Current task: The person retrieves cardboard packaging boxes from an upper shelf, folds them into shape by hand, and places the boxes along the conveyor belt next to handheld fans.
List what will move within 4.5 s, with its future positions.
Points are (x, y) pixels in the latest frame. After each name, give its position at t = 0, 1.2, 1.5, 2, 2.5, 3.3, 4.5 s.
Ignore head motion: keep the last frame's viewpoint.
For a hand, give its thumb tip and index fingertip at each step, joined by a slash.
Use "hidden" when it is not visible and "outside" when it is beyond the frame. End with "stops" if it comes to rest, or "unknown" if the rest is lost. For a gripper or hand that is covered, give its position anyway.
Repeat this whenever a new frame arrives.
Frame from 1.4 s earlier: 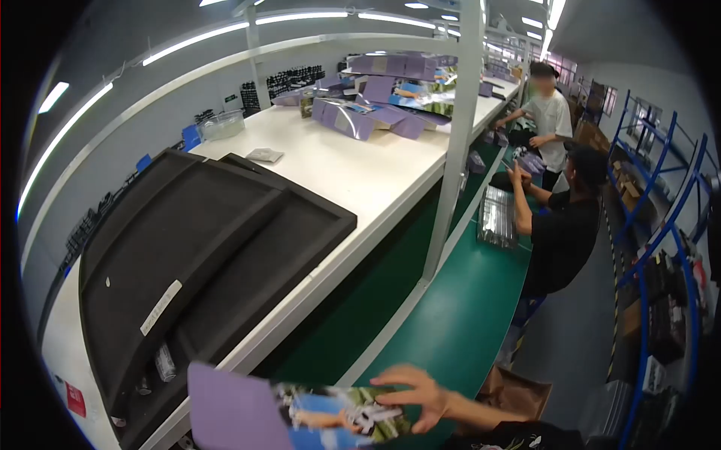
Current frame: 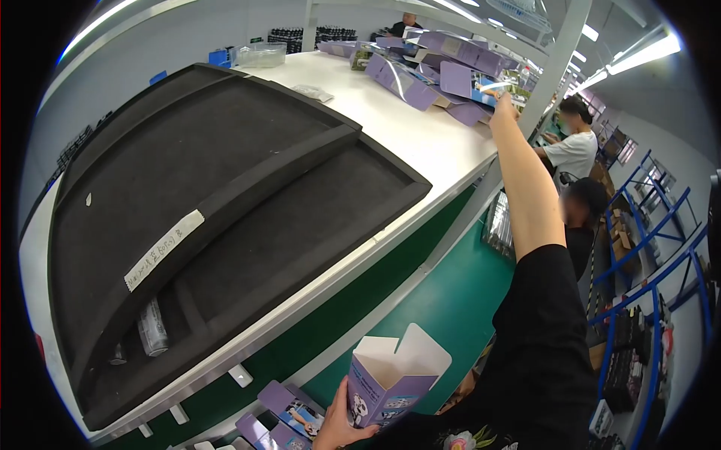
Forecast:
purple fan packaging box: (392, 380) (389, 395) (389, 399) (387, 395) (384, 406) outside outside
purple fan packaging box: (403, 81) (403, 81) (403, 81) (383, 74) (399, 95) (404, 430) (408, 344)
purple fan packaging box: hidden (419, 88) (419, 88) (422, 81) (495, 125) outside (411, 405)
right hand: (502, 92)/(518, 116) (429, 90)/(432, 105) (437, 92)/(415, 108) (445, 87)/(426, 88) (516, 137)/(499, 130) outside (467, 351)/(458, 351)

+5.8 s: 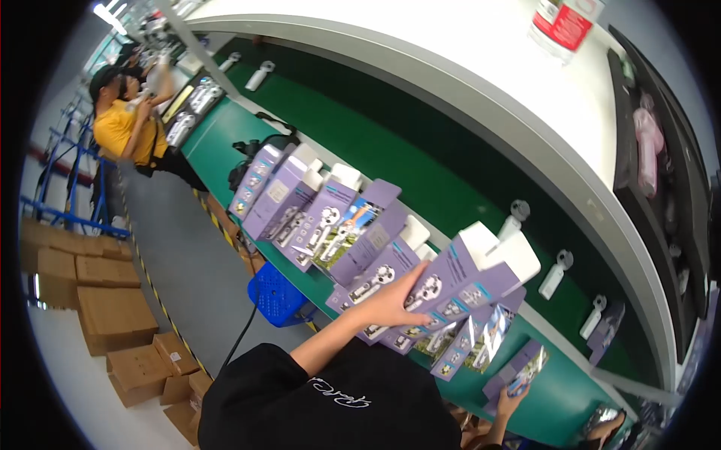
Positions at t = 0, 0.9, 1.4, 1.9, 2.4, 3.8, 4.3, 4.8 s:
purple fan packaging box: (467, 276) (588, 277) (587, 277) (605, 275) (607, 285) (633, 306) stops
purple fan packaging box: (518, 371) (579, 320) (578, 312) (601, 323) (615, 320) (625, 336) stops
purple fan packaging box: (492, 332) (492, 332) (492, 332) (492, 332) (492, 332) (506, 320) (595, 266) (567, 269)
left hand: (429, 326)/(426, 265) (485, 301)/(476, 252) (484, 301)/(481, 252) (499, 302)/(497, 254) (505, 310)/(505, 262) (484, 305)/(493, 293) (466, 289)/(472, 280) (450, 304)/(457, 294)
right hand: (503, 391)/(529, 385) (554, 329)/(547, 337) (562, 316)/(553, 325) (574, 328)/(573, 325) (601, 336)/(601, 337) (525, 289)/(539, 271) (605, 300)/(604, 295) (506, 340)/(504, 338)

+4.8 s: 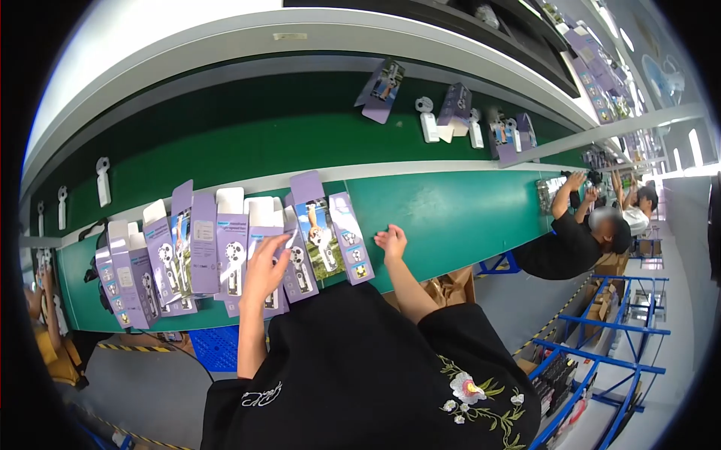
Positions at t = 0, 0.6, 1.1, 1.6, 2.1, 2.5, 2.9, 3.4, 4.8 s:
purple fan packaging box: (350, 236) (341, 258) (240, 274) (181, 287) (189, 260) (165, 183) (204, 164) stops
purple fan packaging box: (161, 256) (161, 256) (161, 256) (161, 256) (161, 256) (161, 256) (161, 256) (162, 246) (287, 303)
left hand: (287, 251)/(286, 237) (262, 313)/(258, 297) (205, 348)/(185, 333) (169, 343)/(164, 333) (193, 329)/(194, 317) (179, 321)/(183, 311) (151, 306)/(140, 295) (160, 289)/(133, 273) (186, 353)/(185, 329)
right hand: (390, 224)/(388, 224) (332, 290)/(353, 258) (276, 309)/(266, 278) (215, 319)/(196, 297) (198, 309)/(209, 278) (153, 217)/(167, 190) (213, 234)/(220, 211) (233, 271)/(260, 237) (228, 312)/(216, 286)

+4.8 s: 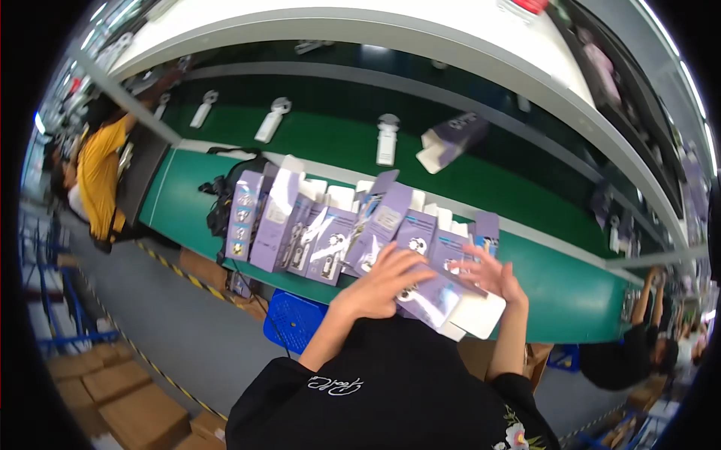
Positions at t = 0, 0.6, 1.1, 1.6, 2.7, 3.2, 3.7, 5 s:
purple fan packaging box: (442, 301) (452, 227) (372, 162) stops
purple fan packaging box: (242, 214) (242, 214) (242, 214) (242, 214) (263, 198) (206, 262) (201, 257) (248, 175)
left hand: (392, 292)/(429, 268) (432, 315)/(447, 311) (276, 222)/(281, 213) (272, 221)/(273, 215) (257, 197)/(252, 176) (186, 258)/(181, 232) (217, 225)/(220, 215) (241, 236)/(244, 230)
right hand: (502, 267)/(466, 248) (472, 275)/(465, 257) (343, 157)/(354, 147) (368, 254)/(364, 250) (307, 288)/(309, 285) (245, 317)/(247, 307) (224, 258)/(232, 239) (261, 137)/(274, 124)

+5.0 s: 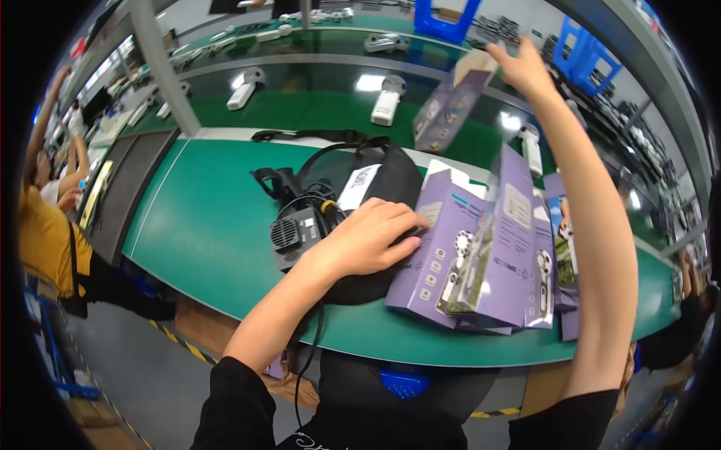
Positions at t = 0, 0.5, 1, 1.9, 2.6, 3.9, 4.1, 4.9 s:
purple fan packaging box: (453, 103) (508, 95) (582, 128) stops
purple fan packaging box: (501, 242) (501, 242) (511, 223) (522, 53) (504, 111) (528, 127) (513, 132) (532, 136)
purple fan packaging box: (439, 247) (439, 247) (439, 247) (439, 247) (439, 247) (439, 247) (439, 247) (443, 268)
left hand: (418, 245)/(426, 229) (443, 230)/(450, 215) (441, 223)/(450, 209) (530, 43)/(479, 13) (502, 139)/(471, 90) (501, 141)/(501, 113) (482, 149)/(484, 120) (508, 203)/(491, 193)
right hand: (494, 46)/(514, 39) (507, 79)/(520, 72) (522, 132)/(528, 127) (515, 148)/(539, 69) (511, 172)/(522, 129) (562, 202)/(563, 154) (602, 217)/(606, 167) (618, 213)/(624, 162)

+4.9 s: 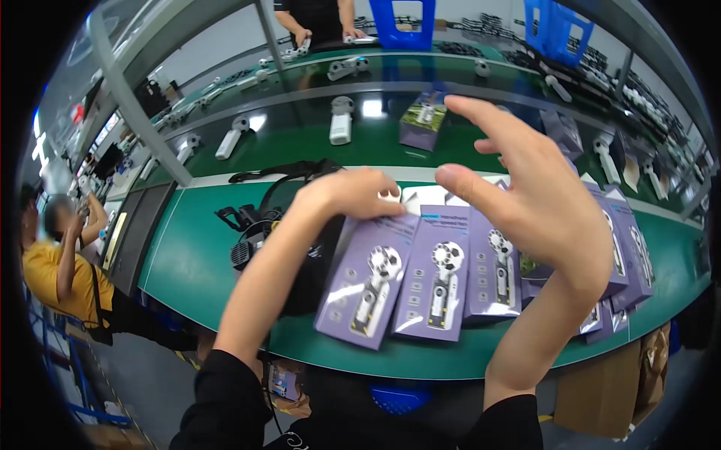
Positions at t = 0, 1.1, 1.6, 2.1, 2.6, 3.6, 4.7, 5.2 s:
purple fan packaging box: (366, 276) (292, 153) (280, 159) (259, 154) (352, 78) (392, 114) hidden hidden
purple fan packaging box: (434, 270) (434, 270) (434, 270) (434, 270) (434, 270) (434, 270) (356, 143) (402, 118)
left hand: (402, 201)/(392, 195) (195, 105)/(219, 117) (186, 130)/(215, 153) (157, 149)/(179, 167) (318, 187)/(306, 100) (359, 128)/(364, 120) (298, 117)/(299, 103) (369, 180)/(389, 147)
right hand: (453, 172)/(460, 100) (304, 221)/(295, 133) (318, 205)/(255, 128) (304, 195)/(272, 116) (362, 115)/(396, 64) (415, 111)/(432, 85) (349, 185)/(371, 132) (381, 145)/(406, 112)

